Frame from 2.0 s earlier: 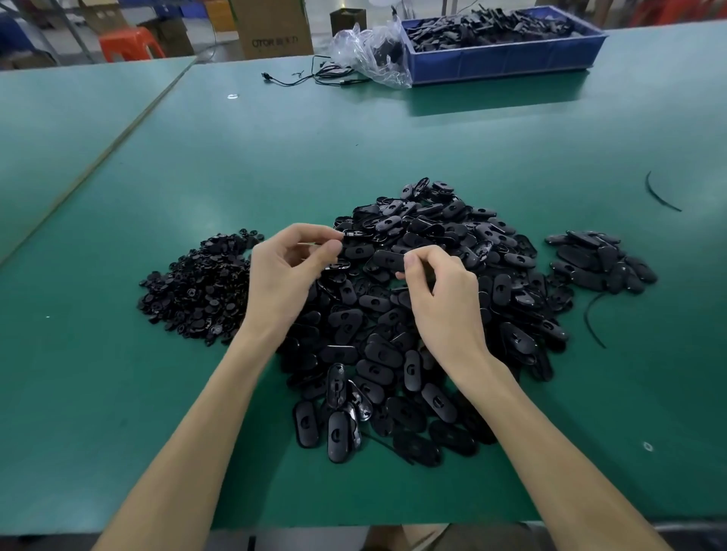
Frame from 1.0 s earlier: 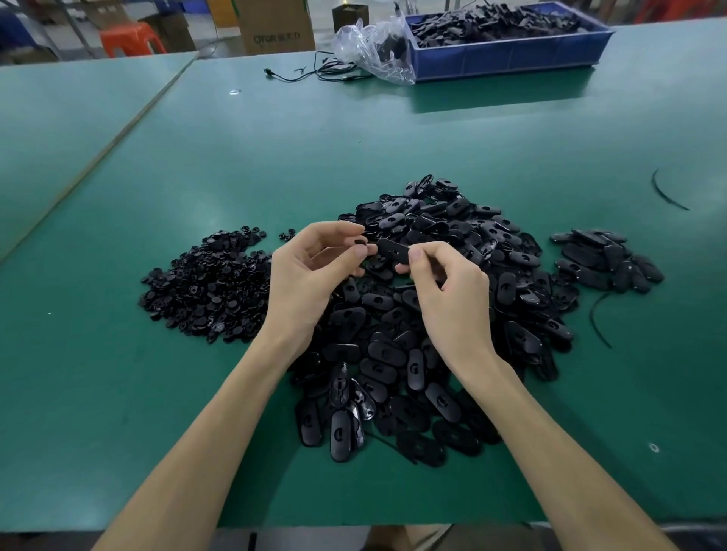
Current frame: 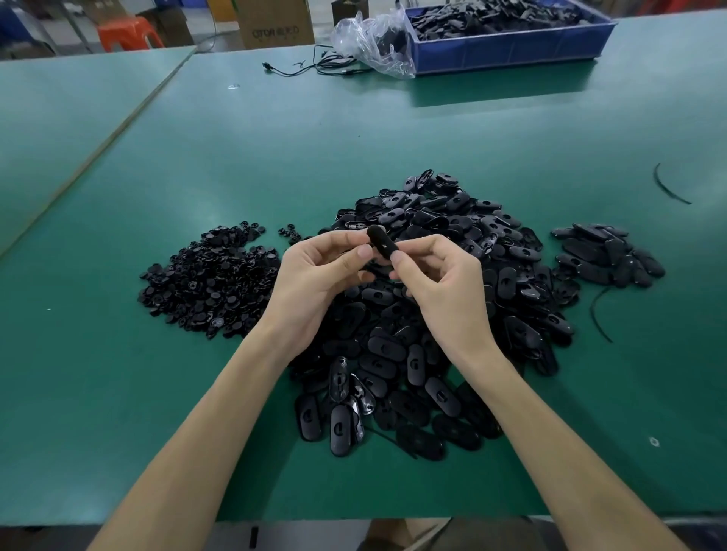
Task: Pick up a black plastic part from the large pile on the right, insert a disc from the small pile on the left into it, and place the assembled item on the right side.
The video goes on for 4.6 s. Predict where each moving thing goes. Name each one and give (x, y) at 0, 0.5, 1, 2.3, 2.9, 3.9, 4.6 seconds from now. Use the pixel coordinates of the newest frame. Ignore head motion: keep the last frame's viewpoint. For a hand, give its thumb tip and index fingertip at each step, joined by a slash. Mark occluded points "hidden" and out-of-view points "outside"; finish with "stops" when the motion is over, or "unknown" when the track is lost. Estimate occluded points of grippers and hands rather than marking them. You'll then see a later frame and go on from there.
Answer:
black oval plastic part: (383, 242) (388, 246) (399, 241) (391, 250) (386, 250) stops
left hand: (369, 252)/(372, 241) (368, 257)/(366, 253) (375, 257)/(383, 246) (377, 259)/(372, 257) (377, 260)/(368, 253) (375, 262)/(374, 250) (372, 261)/(375, 248)
right hand: (397, 254)/(395, 249) (393, 263)/(393, 224) (403, 250)/(403, 245) (388, 264)/(391, 242) (389, 264)/(385, 241) (391, 261)/(378, 237) (390, 259)/(380, 235)

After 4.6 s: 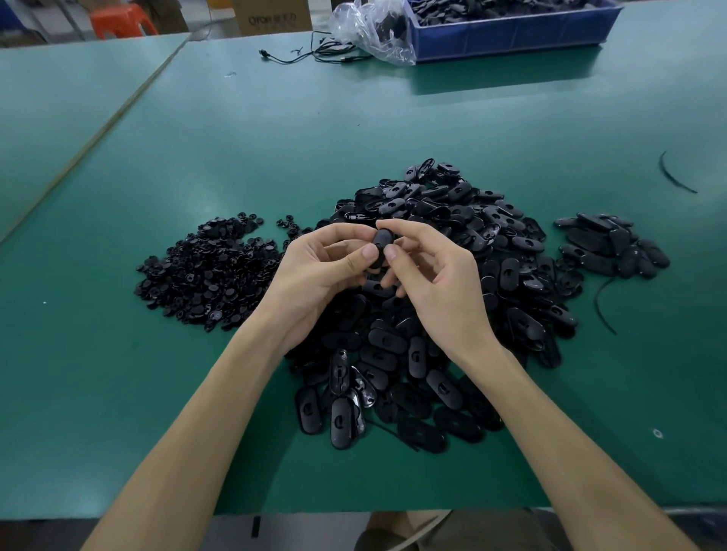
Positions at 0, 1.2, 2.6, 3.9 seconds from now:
right hand: (391, 251)/(382, 226) (391, 247)/(383, 223) (383, 253)/(388, 234) (395, 245)/(394, 250)

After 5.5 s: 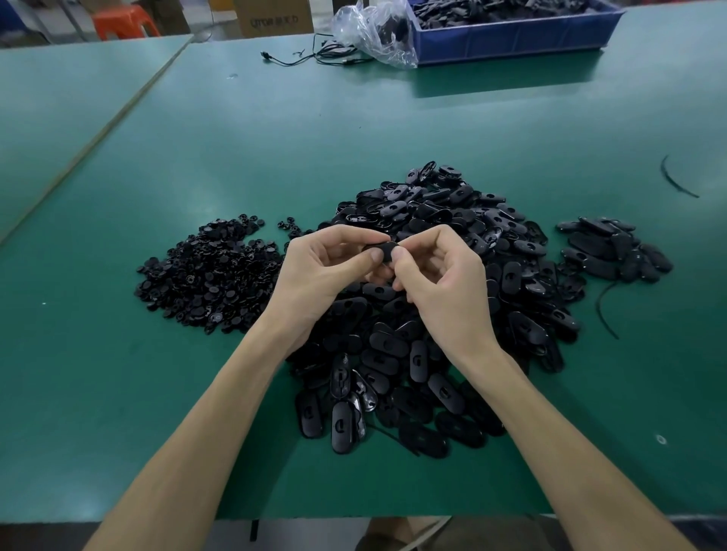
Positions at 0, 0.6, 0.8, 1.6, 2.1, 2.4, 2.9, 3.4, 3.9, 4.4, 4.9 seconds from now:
black oval plastic part: (386, 250) (586, 220) (590, 224) (606, 242) stops
black oval plastic part: hidden hidden hidden hidden hidden hidden (398, 286) (402, 244) stops
left hand: (377, 257)/(382, 241) (556, 220)/(567, 214) unknown
right hand: (395, 250)/(398, 253) (394, 290)/(388, 278) (388, 282)/(384, 261) (379, 287)/(390, 252) (373, 285)/(377, 272) (371, 289)/(385, 276) (376, 287)/(385, 284) (408, 256)/(406, 236) stops

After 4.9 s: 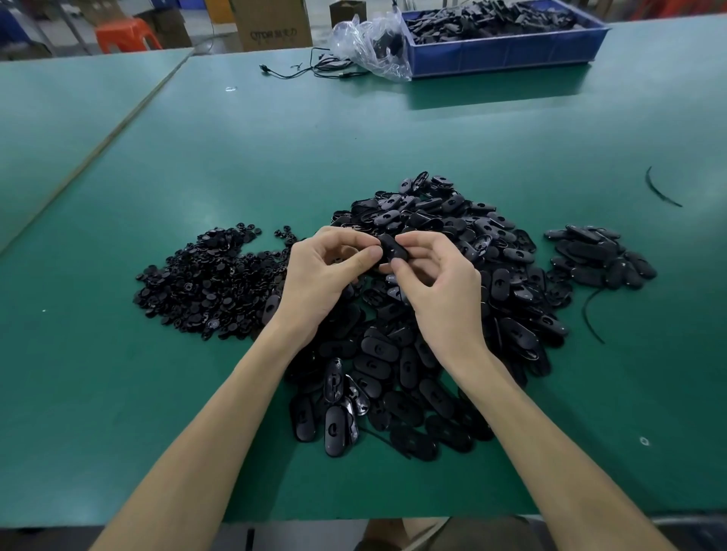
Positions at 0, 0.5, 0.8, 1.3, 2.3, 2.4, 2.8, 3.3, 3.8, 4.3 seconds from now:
left hand: (378, 253)/(373, 248) (382, 262)/(378, 255) (385, 264)/(373, 258) (390, 265)/(380, 253) (392, 265)/(394, 247) (392, 263)/(392, 245) (387, 260)/(393, 247) (386, 263)/(393, 250) (388, 263)/(393, 254) (383, 262)/(389, 257)
right hand: (398, 262)/(399, 240) (391, 269)/(388, 246) (393, 270)/(387, 249) (398, 262)/(388, 248) (401, 251)/(398, 251) (401, 251)/(398, 252) (401, 246)/(400, 251) (403, 244)/(404, 248) (403, 244)/(402, 250) (395, 249)/(397, 253)

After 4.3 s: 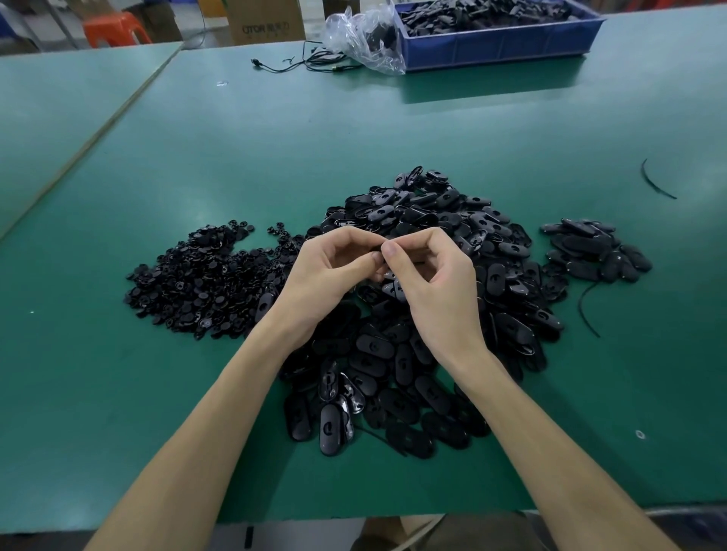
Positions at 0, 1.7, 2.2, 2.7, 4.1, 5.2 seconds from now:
black oval plastic part: (378, 250) (453, 197) (596, 244) (588, 253) stops
black oval plastic part: hidden hidden hidden hidden (397, 272) (394, 257)
left hand: (378, 258)/(384, 252) (436, 201)/(441, 192) (564, 242)/(572, 236) (460, 182)/(484, 171) (253, 242)/(247, 240) (351, 240)/(350, 230)
right hand: (390, 244)/(391, 249) (382, 270)/(377, 259) unknown

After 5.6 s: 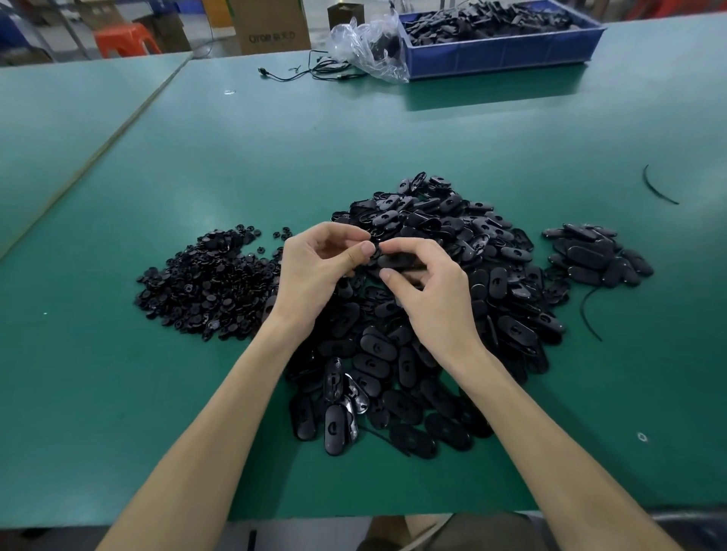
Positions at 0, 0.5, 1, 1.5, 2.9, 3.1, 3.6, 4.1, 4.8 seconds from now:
black oval plastic part: (399, 261) (395, 261) (395, 261) (393, 263) (393, 250) (395, 250) (400, 247) (397, 252) (389, 255)
left hand: (370, 248)/(364, 240) (364, 239)/(367, 233) (365, 241)/(370, 228) (364, 239)/(367, 230) (373, 249)/(368, 234) (377, 253)/(373, 234) (387, 259)/(386, 242) (383, 261)/(384, 245) (385, 262)/(379, 247)
right hand: (384, 272)/(382, 245) (384, 273)/(386, 239) (383, 272)/(387, 241) (382, 271)/(389, 240) (413, 249)/(423, 236) (414, 246)/(426, 236) (410, 248)/(419, 244) (402, 252)/(413, 248) (398, 260)/(407, 249)

